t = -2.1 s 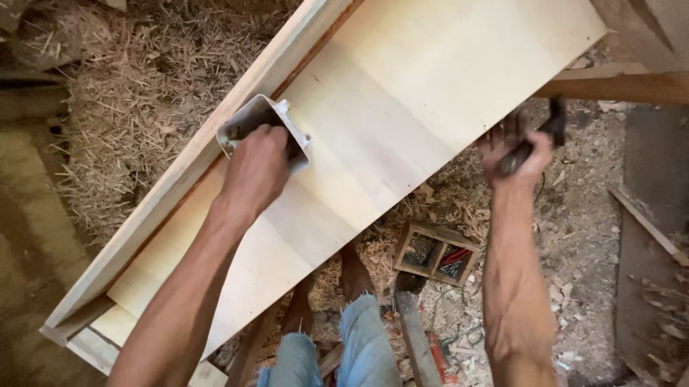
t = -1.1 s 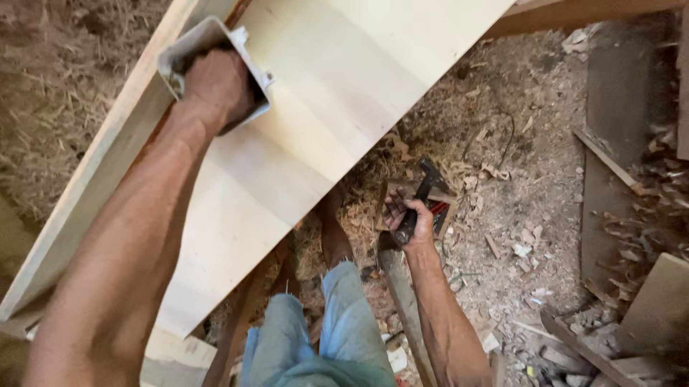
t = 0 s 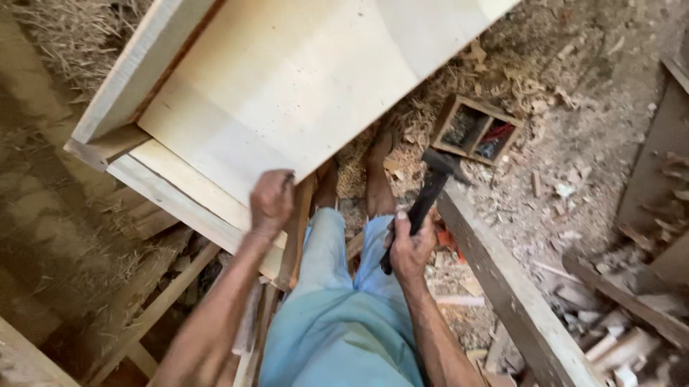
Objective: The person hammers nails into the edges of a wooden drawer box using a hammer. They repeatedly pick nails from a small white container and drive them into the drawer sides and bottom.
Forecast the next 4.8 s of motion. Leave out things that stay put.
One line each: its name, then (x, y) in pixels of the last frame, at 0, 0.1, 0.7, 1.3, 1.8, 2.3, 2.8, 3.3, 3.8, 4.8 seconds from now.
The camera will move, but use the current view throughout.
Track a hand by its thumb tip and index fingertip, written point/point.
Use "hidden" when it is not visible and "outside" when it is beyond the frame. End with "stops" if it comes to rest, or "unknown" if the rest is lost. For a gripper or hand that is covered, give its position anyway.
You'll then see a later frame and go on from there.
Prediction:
black-handled hammer: (427, 193) (413, 193) (329, 198) (336, 188) (363, 193) (315, 196) (327, 188) (363, 197) (307, 212) (513, 186)
left hand: (291, 173)/(292, 170) (295, 180)/(297, 175) (296, 177)/(295, 166) (298, 178)/(294, 167) (285, 188)/(280, 179) (264, 214)/(253, 208) (264, 213)/(254, 210) (264, 212)/(254, 211) (260, 213)/(254, 212) (325, 132)/(311, 121)
right hand: (401, 215)/(403, 216) (389, 216)/(391, 219) (326, 222)/(335, 222) (330, 215)/(334, 219) (343, 218)/(345, 216) (323, 220)/(333, 214) (326, 220)/(330, 218) (341, 221)/(342, 225) (319, 235)/(329, 229) (503, 194)/(505, 197)

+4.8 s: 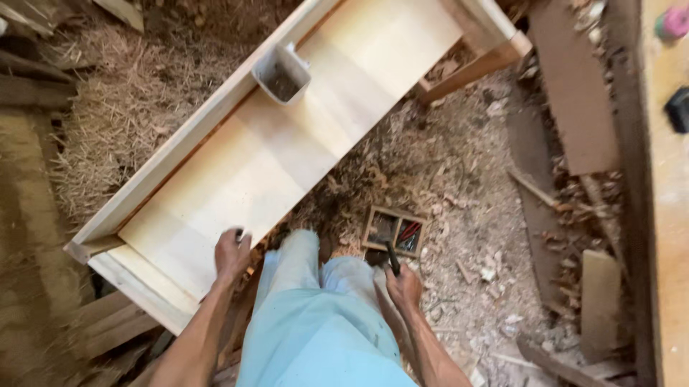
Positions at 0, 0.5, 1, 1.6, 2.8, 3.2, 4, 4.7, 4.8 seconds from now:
black-handled hammer: (393, 259) (427, 258) (441, 229) (446, 128) (479, 104) (481, 118) (438, 80) (398, 27) (400, 19)
left hand: (251, 231)/(243, 226) (290, 86)/(285, 79) (302, 91)/(288, 91) (332, 104)/(332, 103) (436, 77)/(432, 74) (442, 75)/(443, 71) (386, 9)/(387, 1) outside outside
right hand: (386, 265)/(392, 268) (418, 271)/(425, 285) (428, 235)/(431, 248) (431, 141)/(437, 149) (475, 116)/(473, 119) (478, 130)/(476, 133) (432, 96)/(431, 96) (389, 41)/(385, 46) (389, 31)/(384, 37)

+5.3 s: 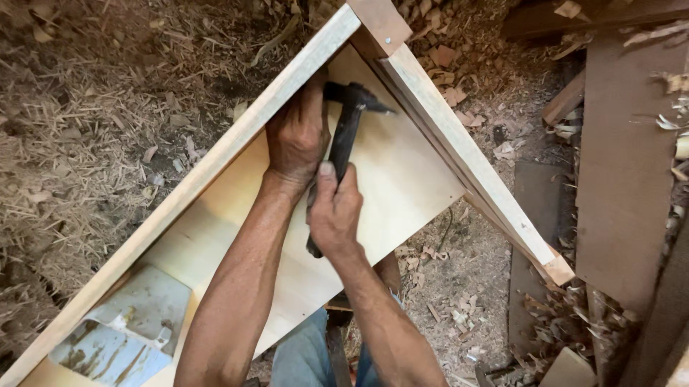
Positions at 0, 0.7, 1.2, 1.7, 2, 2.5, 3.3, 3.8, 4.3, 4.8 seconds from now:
black-handled hammer: (346, 135) (321, 135) (367, 170) (328, 131) (327, 128) (415, 232) (372, 266) (398, 254) (462, 233) (497, 176)
left hand: (317, 89)/(315, 63) (287, 142)/(291, 129) (293, 137)/(291, 129) (293, 143)/(292, 128) (296, 141)/(299, 129) (207, 294)/(194, 294) (190, 276)/(185, 271) (144, 306)/(139, 302) (301, 249)/(296, 240) (414, 128)/(410, 113)
right hand: (332, 176)/(327, 179) (307, 172)/(310, 178) (328, 180)/(321, 181) (309, 177)/(318, 185) (329, 160)/(327, 168) (389, 251)/(384, 263) (358, 291)/(360, 297) (385, 279)/(392, 288) (456, 266)/(461, 274) (488, 224)/(491, 214)

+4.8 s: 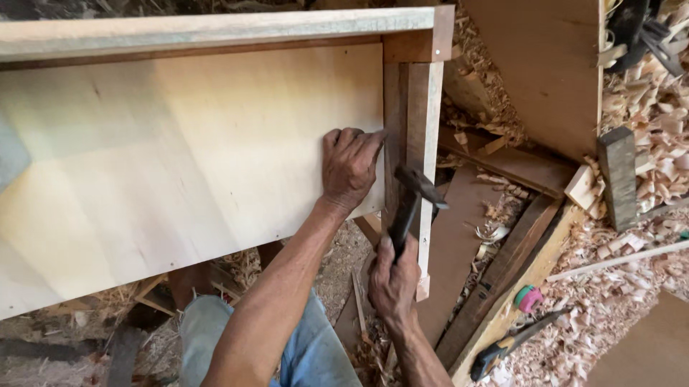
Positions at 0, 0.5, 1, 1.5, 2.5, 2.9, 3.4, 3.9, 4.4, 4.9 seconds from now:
black-handled hammer: (407, 210) (394, 179) (408, 196) (396, 176) (397, 177) (384, 175) (351, 233) (366, 245) (347, 250) (349, 245)
small white plastic container: (11, 156) (11, 156) (11, 156) (11, 156) (11, 156) (11, 156) outside (344, 160) (366, 157) (366, 157)
left hand: (377, 143)/(382, 131) (377, 144)/(379, 121) (362, 145)/(370, 117) (358, 150)/(369, 118) (351, 155)/(369, 119) (351, 149)/(369, 117) (32, 173)/outside (346, 201)/(341, 184) (319, 148)/(321, 145) (326, 148)/(322, 150)
right hand: (387, 241)/(389, 237) (380, 209)/(388, 207) (385, 213)/(389, 215) (380, 209)/(384, 217) (377, 206)/(375, 212) (370, 195)/(369, 201) (339, 258)/(338, 268) (355, 268)/(353, 280) (338, 272)/(336, 284) (339, 270)/(338, 280)

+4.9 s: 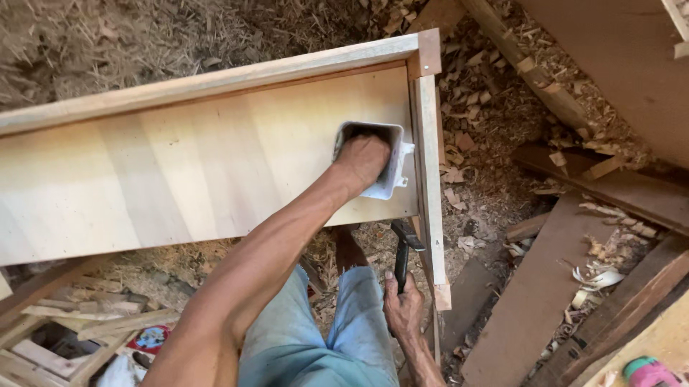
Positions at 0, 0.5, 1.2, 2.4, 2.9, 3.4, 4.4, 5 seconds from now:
black-handled hammer: (403, 254) (391, 259) (318, 324) (333, 308) (327, 300) (312, 296) (250, 200) (229, 145)
small white plastic container: (371, 159) (371, 159) (347, 155) (394, 163) (382, 167) stops
small metal nail: hidden hidden hidden (262, 116) (262, 116) (259, 109) (221, 107) hidden
left hand: (380, 160)/(378, 162) (354, 172)/(365, 168) (339, 193)/(343, 190) (381, 200)/(378, 194) (264, 133)/(256, 118) (270, 122)/(269, 116) (227, 109)/(227, 95) (225, 114)/(226, 100)
right hand: (388, 275)/(389, 285) (373, 276)/(372, 285) (297, 326)/(288, 334) (314, 311)/(307, 320) (308, 304)/(303, 315) (292, 298)/(285, 306) (222, 212)/(219, 218) (212, 165)/(213, 176)

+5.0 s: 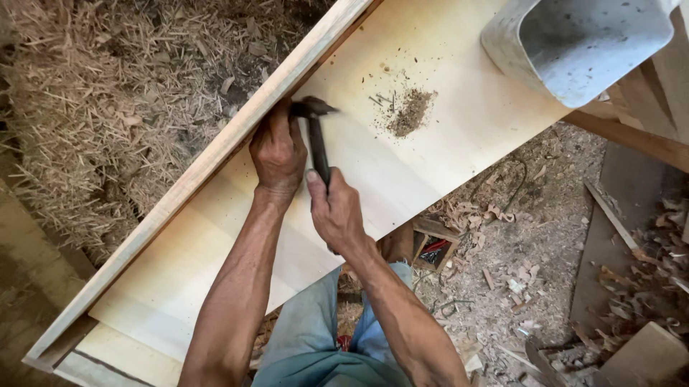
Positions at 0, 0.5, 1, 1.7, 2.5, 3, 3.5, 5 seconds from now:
black-handled hammer: (318, 145) (341, 144) (362, 157) (335, 148) (301, 154) (414, 206) (449, 207) (294, 214)
left hand: (292, 114)/(285, 96) (291, 120)/(283, 97) (280, 169)/(281, 155) (221, 143)/(222, 157) (219, 143)/(219, 156) (314, 161)/(307, 155) (366, 119)/(367, 108) (232, 165)/(222, 153)
right hand: (317, 177)/(321, 188) (325, 176)/(323, 189) (336, 183)/(327, 192) (314, 181)/(313, 192) (300, 183)/(305, 185) (398, 232)/(399, 237) (437, 233)/(440, 238) (279, 246)/(286, 251)

